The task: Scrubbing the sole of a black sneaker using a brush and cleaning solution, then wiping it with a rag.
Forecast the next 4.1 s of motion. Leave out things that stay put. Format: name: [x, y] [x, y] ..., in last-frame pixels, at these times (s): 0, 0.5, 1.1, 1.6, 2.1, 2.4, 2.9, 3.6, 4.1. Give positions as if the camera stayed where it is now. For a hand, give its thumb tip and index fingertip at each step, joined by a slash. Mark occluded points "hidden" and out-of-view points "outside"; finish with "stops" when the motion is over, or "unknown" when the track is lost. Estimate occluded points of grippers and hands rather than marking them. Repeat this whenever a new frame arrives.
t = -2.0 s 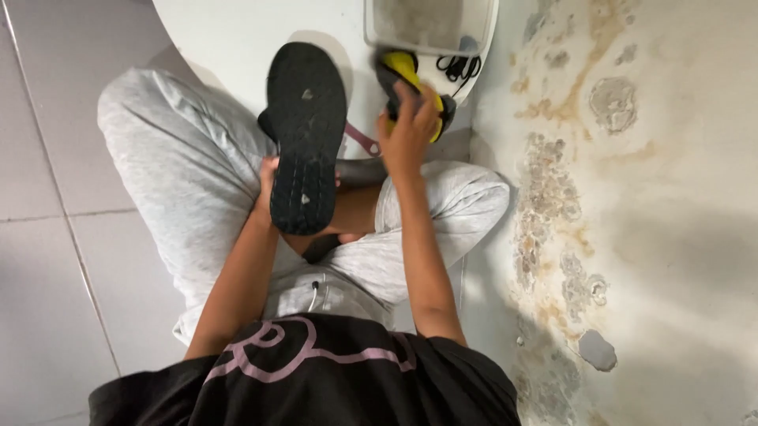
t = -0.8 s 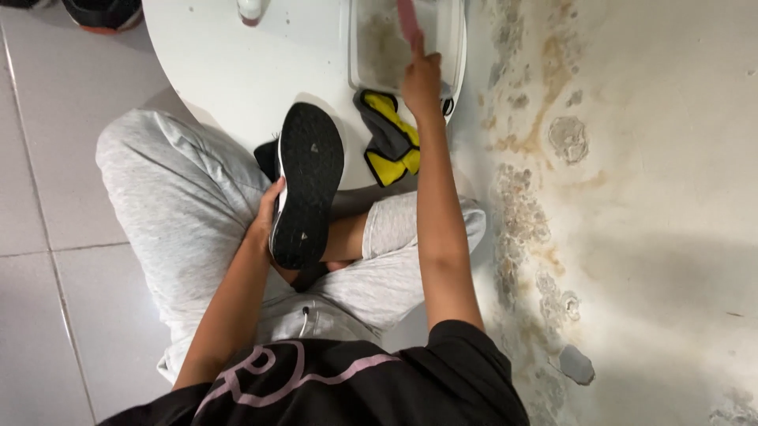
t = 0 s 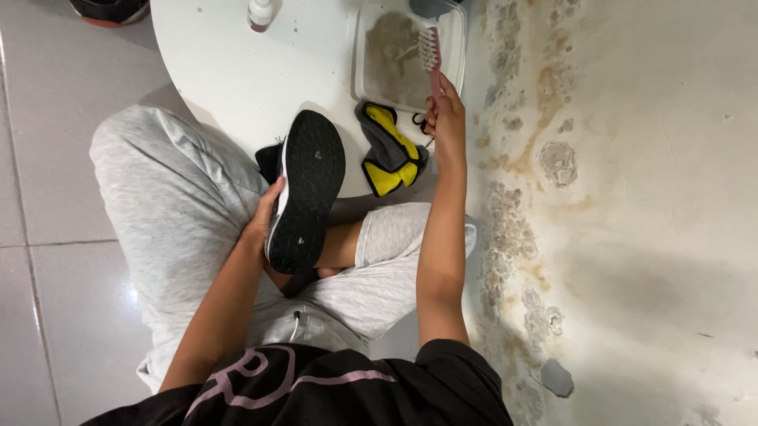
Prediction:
pink scrubbing brush: [432, 65] [418, 101] [422, 105] [424, 104] [328, 216] [314, 222] [317, 226] [323, 205] [301, 225]
left hand: [285, 177]/[310, 186] [285, 180]/[303, 185] [283, 180]/[298, 182] [283, 181]/[296, 183] [265, 177]/[297, 171] [284, 180]/[303, 179] stops
right hand: [440, 97]/[440, 74] [422, 133]/[425, 105] [423, 134]/[429, 108] [426, 138]/[431, 115] [334, 224]/[355, 225] [321, 233]/[343, 232] [327, 236]/[348, 238] [331, 216]/[351, 218] [311, 232]/[335, 232]

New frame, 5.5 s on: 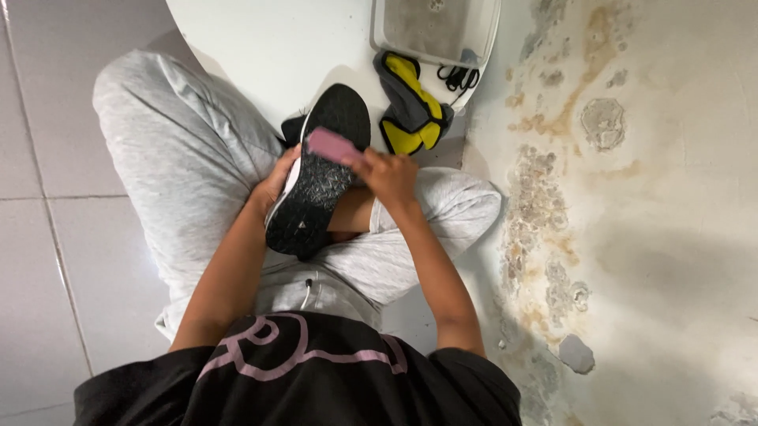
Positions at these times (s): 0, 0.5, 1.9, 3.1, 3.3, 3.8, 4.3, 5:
black sneaker: [319, 169] [316, 168] [316, 167] [316, 163] [320, 170] [326, 173] [319, 168] [310, 194]
pink scrubbing brush: [339, 150] [347, 160] [361, 154] [365, 156] [381, 156] [375, 152] [357, 161] [298, 182]
left hand: [303, 144]/[316, 156] [296, 144]/[315, 158] [297, 147]/[322, 157] [293, 146]/[314, 156] [298, 147]/[317, 155] [306, 162]/[322, 167] [318, 212]/[330, 181] [257, 192]/[279, 180]
right hand: [346, 165]/[368, 167] [354, 172]/[376, 174] [368, 168]/[385, 171] [373, 163]/[391, 176] [405, 147]/[406, 173] [401, 146]/[395, 168] [323, 218]/[361, 180] [346, 201]/[329, 172]

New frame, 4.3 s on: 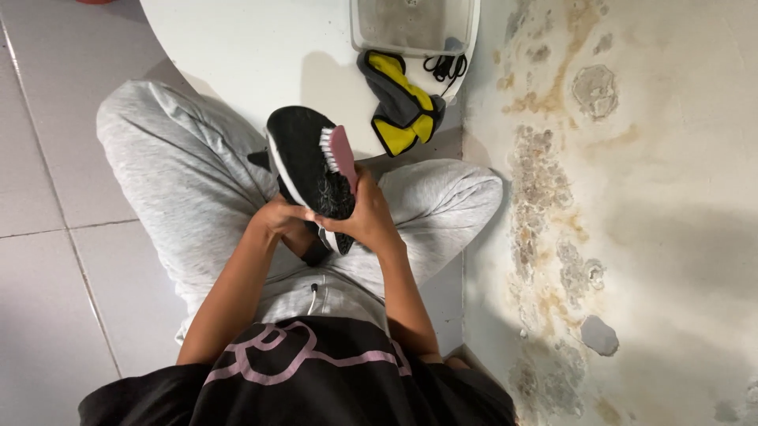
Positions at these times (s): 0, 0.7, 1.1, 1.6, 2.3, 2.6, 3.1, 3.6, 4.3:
black sneaker: [310, 172] [304, 197] [300, 176] [298, 169] [303, 174] [301, 173] [299, 170] [303, 175] [305, 176]
pink scrubbing brush: [342, 160] [292, 187] [325, 171] [298, 203] [297, 199] [291, 193] [287, 194] [309, 178] [335, 143]
left hand: [317, 216]/[326, 184] [251, 200]/[274, 187] [242, 184]/[256, 154] [242, 179]/[256, 149] [254, 180]/[268, 160] [250, 183]/[263, 156] [245, 168]/[266, 157] [251, 177]/[277, 172] [255, 171]/[280, 172]
right hand: [315, 218]/[350, 177] [341, 201]/[320, 173] [327, 204]/[347, 182] [319, 227]/[301, 210] [311, 218]/[298, 201] [308, 215]/[295, 199] [304, 215]/[292, 201] [320, 199]/[317, 188] [338, 166]/[336, 160]

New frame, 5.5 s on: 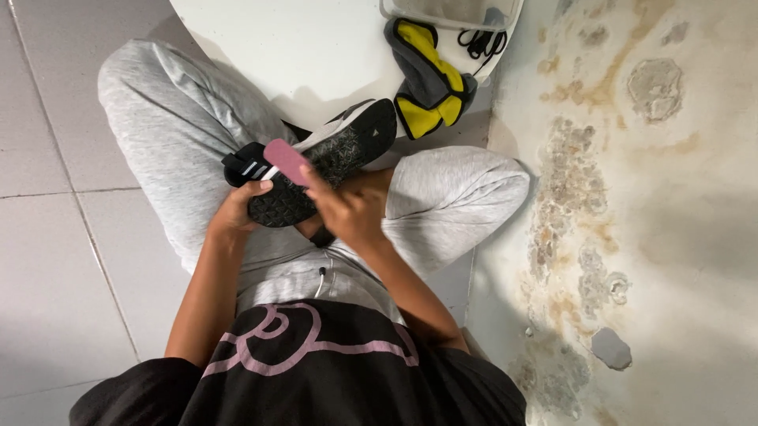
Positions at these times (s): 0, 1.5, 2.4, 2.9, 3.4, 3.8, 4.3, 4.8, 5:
black sneaker: [317, 162] [308, 151] [309, 155] [303, 154] [308, 157] stops
pink scrubbing brush: [293, 167] [312, 182] [318, 166] [345, 139] [314, 174] [326, 174] [358, 158] [336, 190] [350, 160]
left hand: [268, 197]/[277, 171] [247, 142]/[275, 129] [254, 154]/[283, 141] [247, 143]/[278, 134] [251, 151]/[284, 141] [254, 151]/[285, 146] [247, 143]/[279, 136] [251, 154]/[282, 139] [250, 150]/[278, 145]
right hand: [308, 192]/[301, 170] [328, 201]/[322, 189] [324, 142]/[338, 151] [357, 107]/[368, 122] [319, 149]/[338, 157] [348, 123]/[357, 140] [380, 131]/[382, 152] [351, 170]/[356, 181] [376, 143]/[376, 159]

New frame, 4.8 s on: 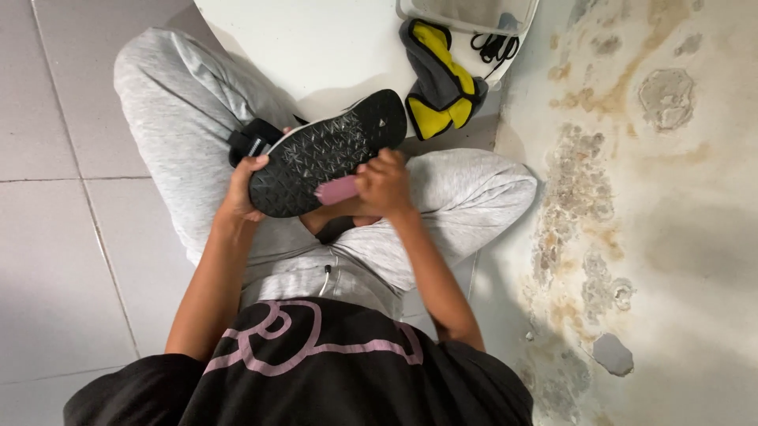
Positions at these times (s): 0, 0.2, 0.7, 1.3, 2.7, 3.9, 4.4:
pink scrubbing brush: [345, 188] [360, 158] [362, 158] [363, 166] [350, 166] [304, 156] [329, 168]
left hand: [266, 148]/[295, 134] [264, 145]/[290, 140] [263, 137]/[289, 139] [263, 140]/[292, 135] [280, 146]/[303, 139] [265, 152]/[293, 149] [264, 154]/[291, 152]
right hand: [361, 169]/[365, 180] [387, 142]/[385, 158] [363, 171]/[379, 156] [370, 187]/[367, 179] [352, 181]/[348, 171] [310, 179]/[301, 171] [333, 183]/[325, 172]

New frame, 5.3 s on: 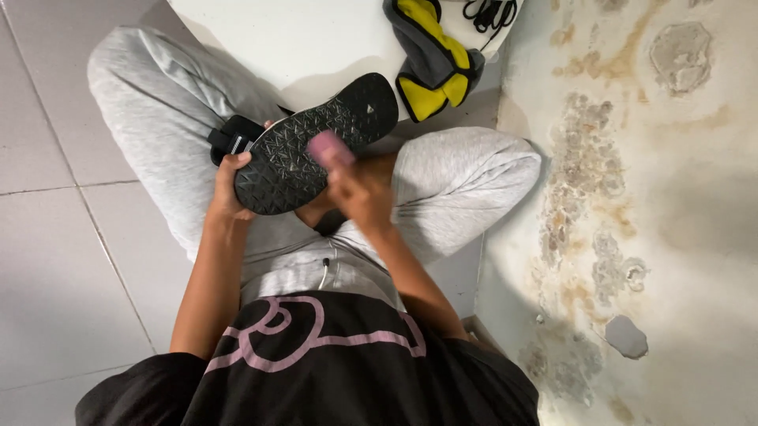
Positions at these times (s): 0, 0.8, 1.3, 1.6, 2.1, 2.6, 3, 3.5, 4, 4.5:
pink scrubbing brush: [335, 159] [314, 180] [382, 113] outside outside outside outside outside outside [465, 41]
left hand: [248, 140]/[279, 126] [254, 150]/[282, 132] [250, 145]/[279, 122] [250, 158]/[275, 129] [259, 149]/[284, 143] [263, 150]/[287, 152] [262, 151]/[285, 137] [266, 148]/[286, 149] [262, 147]/[285, 148] [254, 129]/[287, 130]
right hand: [331, 177]/[332, 169] [322, 198]/[309, 191] [378, 131]/[380, 117] [455, 22]/outside outside outside [472, 2]/outside [490, 4]/outside [484, 22]/outside [456, 79]/[477, 52]

